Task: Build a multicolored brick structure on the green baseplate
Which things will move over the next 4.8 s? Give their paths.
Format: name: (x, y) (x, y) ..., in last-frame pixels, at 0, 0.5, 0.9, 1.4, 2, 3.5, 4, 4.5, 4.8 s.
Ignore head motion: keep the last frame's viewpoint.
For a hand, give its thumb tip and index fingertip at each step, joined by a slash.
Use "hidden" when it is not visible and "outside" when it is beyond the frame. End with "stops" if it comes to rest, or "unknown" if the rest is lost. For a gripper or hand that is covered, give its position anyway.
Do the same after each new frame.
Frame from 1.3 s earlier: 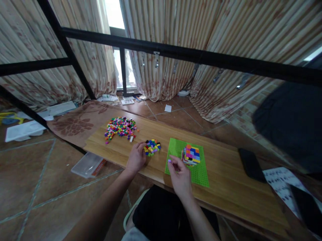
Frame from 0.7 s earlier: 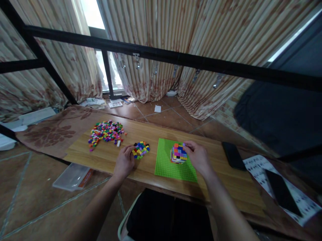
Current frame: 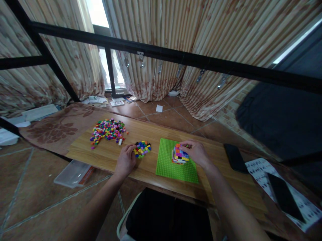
right hand: (180, 147)/(179, 146) (179, 148)/(179, 148) (177, 148)/(178, 149) (184, 146)/(183, 144) (152, 157)/(147, 155) (148, 154)/(147, 153) (150, 155)/(146, 154) (148, 156)/(146, 157) (147, 155)/(145, 154)

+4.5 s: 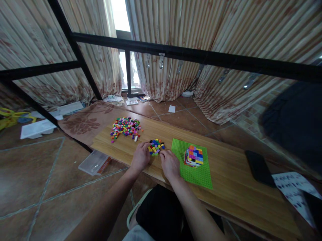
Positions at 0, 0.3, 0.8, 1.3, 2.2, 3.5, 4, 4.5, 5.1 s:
small lavender brick: hidden hidden (157, 150) (160, 149) (206, 151) (200, 146) (199, 146) stops
right hand: (161, 154)/(159, 155) (161, 153)/(158, 152) (157, 153)/(155, 151) (160, 152)/(156, 148) (206, 153)/(203, 152) (200, 147)/(196, 146) (198, 146)/(194, 147) stops

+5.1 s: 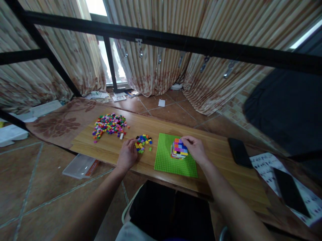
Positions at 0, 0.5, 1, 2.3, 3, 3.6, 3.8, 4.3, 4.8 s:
small lime green brick: (150, 149) (150, 149) (150, 149) (150, 149) (151, 162) (193, 158) (197, 148) (187, 142) (185, 142)
right hand: (182, 139)/(180, 142) (181, 140)/(179, 142) (178, 157)/(185, 138) (153, 155)/(149, 148) (151, 163)/(149, 163) (195, 160)/(190, 156) (197, 151)/(194, 148) (188, 144)/(186, 142) (185, 144)/(184, 142)

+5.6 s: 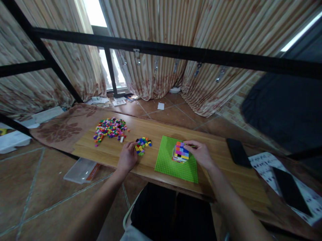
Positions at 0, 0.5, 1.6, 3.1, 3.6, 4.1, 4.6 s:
small green brick: hidden hidden (145, 158) (188, 144) (187, 144) stops
right hand: (184, 146)/(182, 144) (182, 146)/(181, 144) (146, 160)/(146, 157) (188, 147)/(187, 146) (186, 147)/(186, 146) (185, 148)/(184, 147) (191, 139)/(189, 141)

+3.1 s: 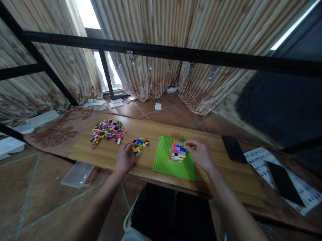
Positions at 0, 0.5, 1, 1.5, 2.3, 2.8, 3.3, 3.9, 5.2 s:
small purple brick: hidden hidden hidden hidden hidden hidden hidden (144, 150) (188, 144)
right hand: (185, 145)/(184, 145) (183, 146)/(182, 145) (182, 147)/(181, 146) (187, 137)/(186, 140) (183, 140)/(181, 140) (144, 154)/(139, 154) (145, 154)/(141, 151) (146, 151)/(144, 152) (186, 145)/(187, 144)

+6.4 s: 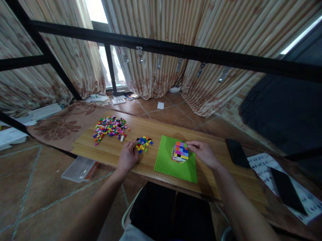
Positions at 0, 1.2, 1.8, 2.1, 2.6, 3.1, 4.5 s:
small light green brick: hidden hidden hidden (146, 151) (146, 151) (146, 151) (196, 148)
right hand: (187, 146)/(184, 144) (172, 163)/(169, 157) (179, 171)/(177, 166) (183, 171)/(181, 166) (158, 162)/(155, 158) (145, 152)/(144, 152) (194, 149)/(195, 147)

